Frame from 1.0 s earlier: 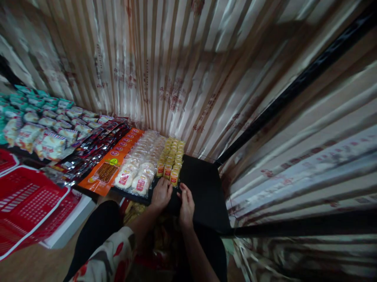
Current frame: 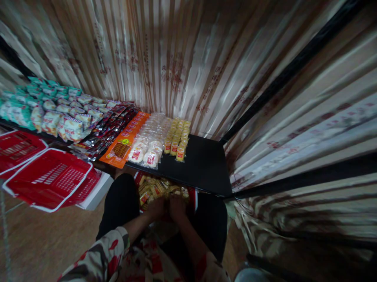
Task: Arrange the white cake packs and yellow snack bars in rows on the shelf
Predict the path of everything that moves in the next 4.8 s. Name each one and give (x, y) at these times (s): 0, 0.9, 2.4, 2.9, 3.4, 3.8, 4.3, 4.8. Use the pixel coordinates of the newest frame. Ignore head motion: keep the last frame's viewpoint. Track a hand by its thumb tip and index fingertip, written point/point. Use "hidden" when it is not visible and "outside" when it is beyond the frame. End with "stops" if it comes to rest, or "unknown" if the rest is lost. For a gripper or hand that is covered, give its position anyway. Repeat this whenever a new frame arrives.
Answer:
yellow snack bar with red label: hidden (170, 195) (171, 183) (168, 167) (166, 153) (167, 150) stops
right hand: (172, 201)/(169, 198) (175, 198)/(170, 188) (179, 178)/(174, 184) (168, 172)/(169, 169) (169, 157)/(170, 153) (170, 157)/(170, 154) (168, 159)/(166, 151) (168, 159)/(166, 150)

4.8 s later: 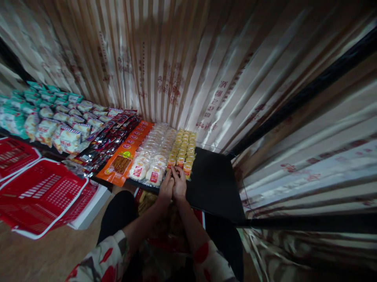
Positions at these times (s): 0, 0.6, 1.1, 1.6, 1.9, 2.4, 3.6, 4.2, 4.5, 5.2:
yellow snack bar with red label: hidden hidden hidden (174, 221) (174, 217) (177, 192) (178, 170) stops
left hand: (174, 177)/(173, 169) (167, 212)/(173, 213) (170, 233)/(175, 236) (172, 221)/(171, 215) (170, 213)/(170, 207) (173, 194)/(171, 183) (174, 186)/(179, 177) (177, 187)/(182, 177) stops
right hand: (173, 176)/(171, 166) (176, 212)/(170, 209) (183, 225)/(180, 219) (178, 227)/(177, 221) (176, 229)/(177, 216) (178, 201)/(178, 196) (184, 181)/(181, 177) (185, 182)/(186, 172) stops

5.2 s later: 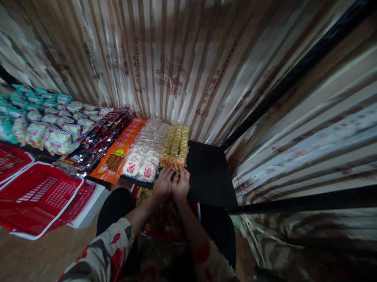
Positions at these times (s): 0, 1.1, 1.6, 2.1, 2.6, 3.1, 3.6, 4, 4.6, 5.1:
yellow snack bar with red label: hidden hidden hidden (159, 202) (162, 203) (161, 199) (166, 184) (165, 169) (164, 165) (164, 165)
left hand: (170, 179)/(176, 171) (152, 205)/(155, 201) (152, 202)/(152, 194) (151, 205)/(153, 191) (157, 204)/(157, 204) (156, 195)/(155, 197) (162, 184)/(165, 176) (162, 187)/(165, 177) (162, 183)/(164, 172) (165, 180)/(166, 170)
right hand: (178, 176)/(178, 166) (164, 206)/(164, 200) (166, 207)/(164, 198) (168, 212)/(164, 202) (172, 196)/(169, 198) unknown

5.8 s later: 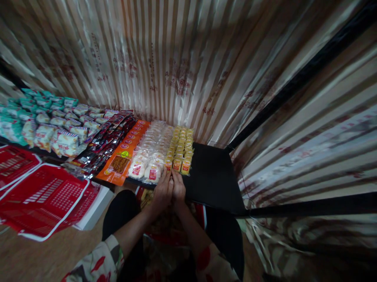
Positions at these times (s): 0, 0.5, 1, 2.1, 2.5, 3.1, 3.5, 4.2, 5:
yellow snack bar with red label: hidden hidden hidden (171, 215) (172, 212) (174, 200) (182, 181) (177, 170) (177, 167)
left hand: (171, 181)/(172, 171) (162, 204)/(167, 201) (157, 233)/(159, 231) (162, 224)/(168, 223) (166, 204)/(169, 203) (167, 203)/(168, 202) (168, 200)/(170, 198) (168, 184)/(173, 176) (170, 185)/(173, 173)
right hand: (173, 180)/(170, 170) (170, 196)/(163, 190) (156, 231)/(155, 232) (180, 211)/(178, 207) (181, 211)/(177, 211) (182, 207)/(182, 200) (187, 183)/(188, 177) (181, 175)/(184, 168) (178, 175)/(176, 173)

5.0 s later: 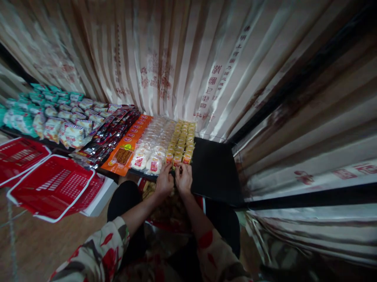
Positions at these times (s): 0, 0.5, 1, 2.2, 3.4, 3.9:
yellow snack bar with red label: hidden hidden hidden (185, 186) (186, 164) (187, 165)
left hand: (170, 177)/(174, 166) (161, 202)/(166, 204) (170, 225)/(174, 227) (182, 195)/(182, 187) (174, 178)/(175, 163) (174, 177)/(177, 162)
right hand: (178, 169)/(177, 167) (171, 195)/(166, 192) (182, 223)/(177, 213) (185, 191)/(188, 185) (189, 168)/(191, 161) (188, 169)/(190, 162)

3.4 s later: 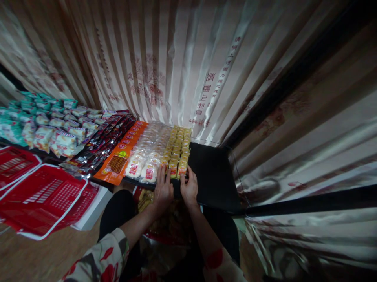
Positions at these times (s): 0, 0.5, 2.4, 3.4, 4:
yellow snack bar with red label: hidden hidden hidden (181, 209) (188, 196)
right hand: (184, 174)/(187, 167) (183, 175)/(186, 168) (175, 205)/(171, 203) (179, 218)/(180, 211) (186, 201)/(189, 194)

